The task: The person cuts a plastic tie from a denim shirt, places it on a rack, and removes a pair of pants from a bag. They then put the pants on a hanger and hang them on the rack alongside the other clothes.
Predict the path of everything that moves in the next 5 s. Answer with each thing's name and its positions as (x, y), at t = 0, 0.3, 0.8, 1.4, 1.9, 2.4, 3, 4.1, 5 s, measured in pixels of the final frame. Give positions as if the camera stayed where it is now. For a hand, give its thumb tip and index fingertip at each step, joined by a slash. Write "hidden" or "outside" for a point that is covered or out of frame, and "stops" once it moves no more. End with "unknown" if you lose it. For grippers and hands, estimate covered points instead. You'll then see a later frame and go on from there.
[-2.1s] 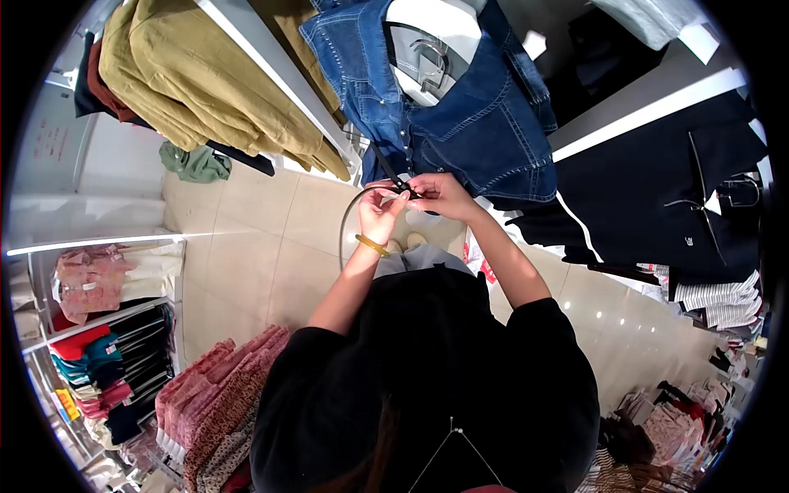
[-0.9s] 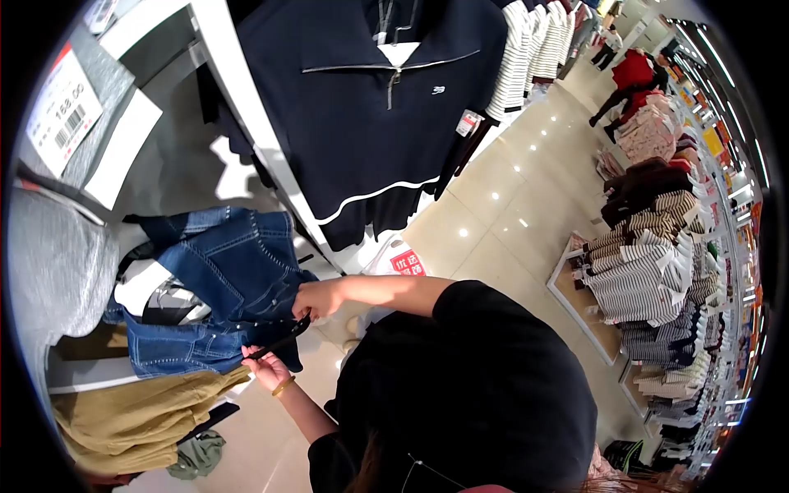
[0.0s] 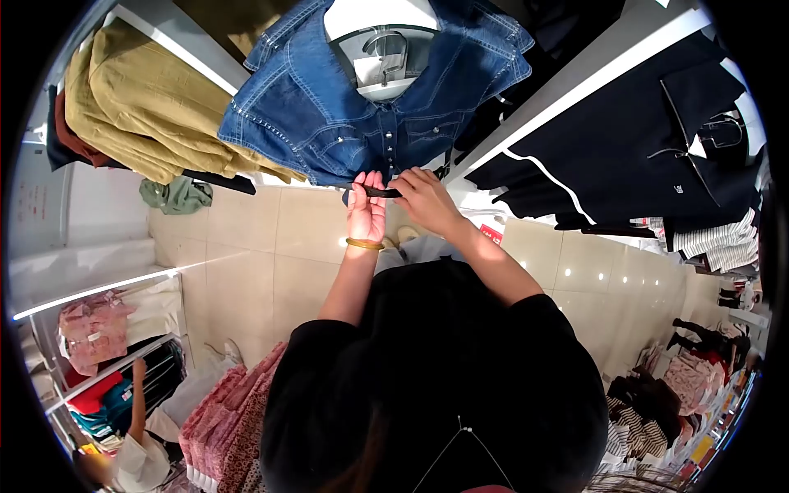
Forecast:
thin black belt: (383, 192) (373, 194) (417, 184) (411, 187) (406, 185) (404, 180) (401, 178) (398, 189) (405, 185)
left hand: (352, 186)/(362, 173) (341, 188)/(354, 174) (330, 183)/(336, 173) (329, 183)/(337, 178) (327, 187)/(340, 181) (329, 185)/(341, 179) (336, 190)/(346, 181) (373, 206)/(372, 205) (377, 202)/(383, 196)
right hand: (402, 197)/(394, 188) (398, 207)/(391, 197) (483, 202)/(480, 205) (478, 193)/(490, 197) (469, 192)/(478, 189) (465, 182)/(473, 178) (457, 174)/(464, 169) (449, 180)/(452, 179) (453, 167)/(455, 165)

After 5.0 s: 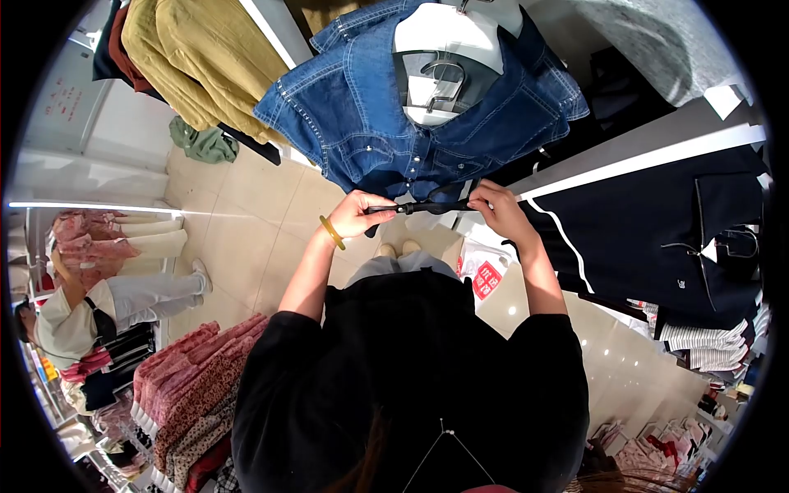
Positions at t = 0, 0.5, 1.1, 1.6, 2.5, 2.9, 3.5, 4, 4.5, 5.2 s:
thin black belt: (422, 207) (410, 209) (397, 209) (387, 199) (407, 189) (397, 179) (375, 173) (375, 173) hidden hidden
blue denim shirt on hanger: (419, 142) (419, 142) (419, 142) (419, 142) (419, 142) (419, 142) (419, 129) (423, 120) (416, 274) (469, 332)
blue denim shirt on hanger: (565, 92) (565, 92) (565, 92) (565, 92) (565, 92) (565, 92) (565, 92) (565, 92) (565, 92) (450, 103)
left hand: (390, 215)/(398, 211) (391, 223)/(398, 214) (378, 195)/(387, 206) (324, 169)/(329, 177) (363, 152)/(369, 155) (376, 152)/(383, 155) (346, 171)/(347, 168) (333, 189)/(334, 182) (319, 109)/(322, 94) (437, 9)/outside
right hand: (472, 203)/(474, 202) (435, 205)/(438, 204) (410, 225)/(402, 212) (432, 220)/(431, 211) (460, 216)/(466, 211) (461, 217)/(468, 212) (500, 119)/(527, 95) (505, 110)/(530, 90) (503, 312)/(517, 292) (550, 405)/(581, 392)

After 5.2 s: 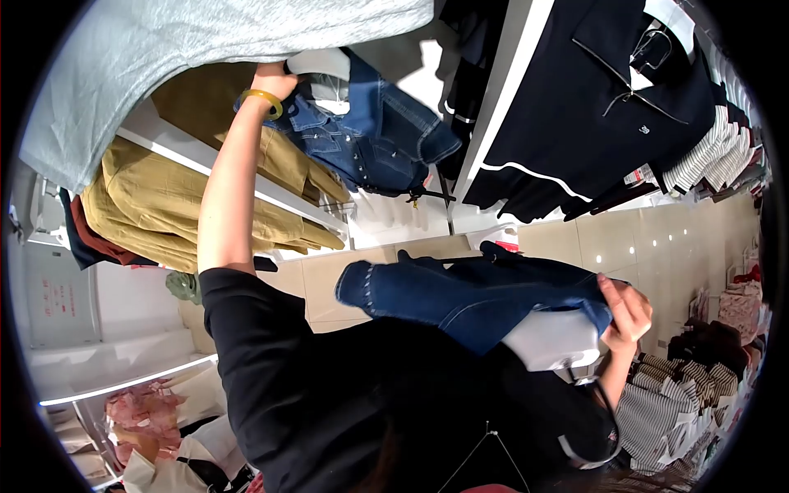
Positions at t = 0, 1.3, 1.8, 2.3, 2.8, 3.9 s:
blue denim shirt on hanger: (481, 293) (441, 92) (432, 83) (450, 76) hidden (329, 65)
blue denim shirt on hanger: (357, 136) (357, 175) (353, 154) (360, 139) (376, 144) (376, 144)
left hand: (305, 74)/(297, 50) (300, 117)/(300, 94) (300, 109)/(280, 89) (306, 82)/(289, 65) (304, 111)/(272, 90) (443, 356)/(424, 327)
right hand: (590, 305)/(606, 273) (428, 70)/(451, 59) (372, 60)/(384, 40) (386, 44)/(384, 13) (438, 74)/(442, 62) (507, 316)/(506, 319)

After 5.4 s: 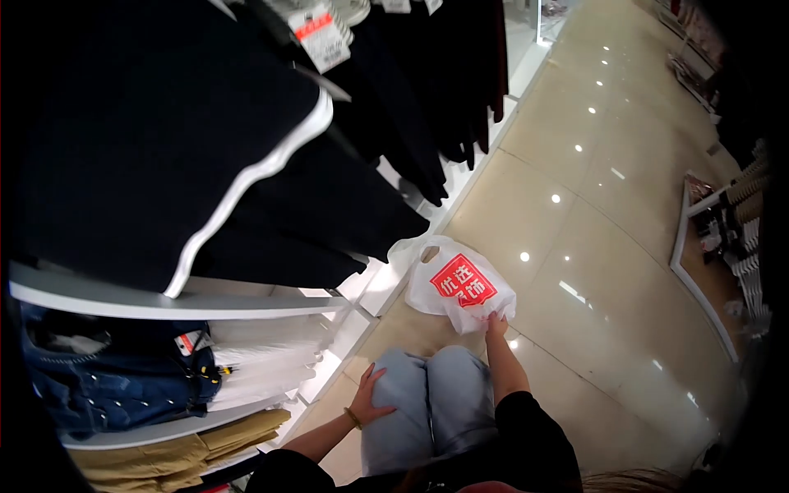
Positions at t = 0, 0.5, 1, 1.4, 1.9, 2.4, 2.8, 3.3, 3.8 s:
white plastic bag with red logo: (459, 283) (624, 252) hidden hidden hidden hidden hidden hidden hidden
left hand: (395, 410)/(384, 371) (399, 476)/(407, 447) unknown
right hand: (492, 309)/(496, 306) (626, 366)/(623, 350) unknown

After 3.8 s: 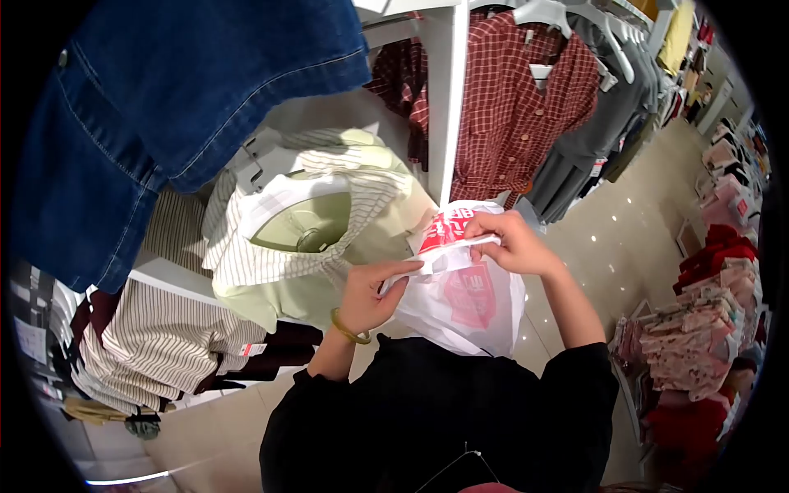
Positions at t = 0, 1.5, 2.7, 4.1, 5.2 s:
white plastic bag with red logo: (459, 281) (339, 270) (348, 247) stops
clear plastic bag: (517, 226) (517, 226) (517, 226) (517, 226) (554, 244)
pink pants: (506, 228) (506, 228) (506, 228) (506, 228) (549, 253)
left hand: (402, 280)/(416, 264) (237, 219)/(238, 207) (574, 268)/(569, 252) (513, 181)/(505, 159) (553, 232)/(548, 232)
right hand: (480, 247)/(475, 243) (286, 143)/(286, 127) (561, 275)/(561, 273) (553, 252)/(553, 252) (564, 235)/(562, 235)

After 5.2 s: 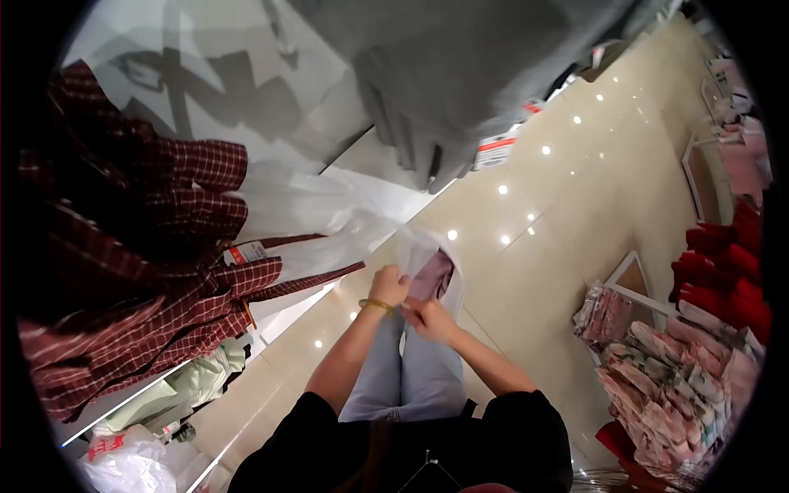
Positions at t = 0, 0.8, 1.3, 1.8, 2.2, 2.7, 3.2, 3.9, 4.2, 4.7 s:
clear plastic bag: (430, 274) (505, 364) (532, 378) (468, 329) (418, 283) (350, 236) (348, 194) stops
pink pants: (430, 276) (496, 355) (522, 371) (603, 339) (646, 339) (615, 358) (426, 367) (336, 360) (338, 353) (396, 279)
left hand: (410, 276)/(401, 274) (518, 428)/(521, 425) (524, 385)/(514, 384) (440, 331)/(436, 333) (365, 284)/(364, 289) (338, 244)/(314, 235) unknown
right hand: (407, 313)/(407, 310) (508, 311)/(504, 296) (541, 424)/(544, 407) (689, 386)/(691, 348) (696, 378)/(693, 332) (697, 386)/(694, 330) (572, 431)/(510, 399) (363, 426)/(353, 401) (405, 429)/(409, 420) (477, 376)/(481, 314)

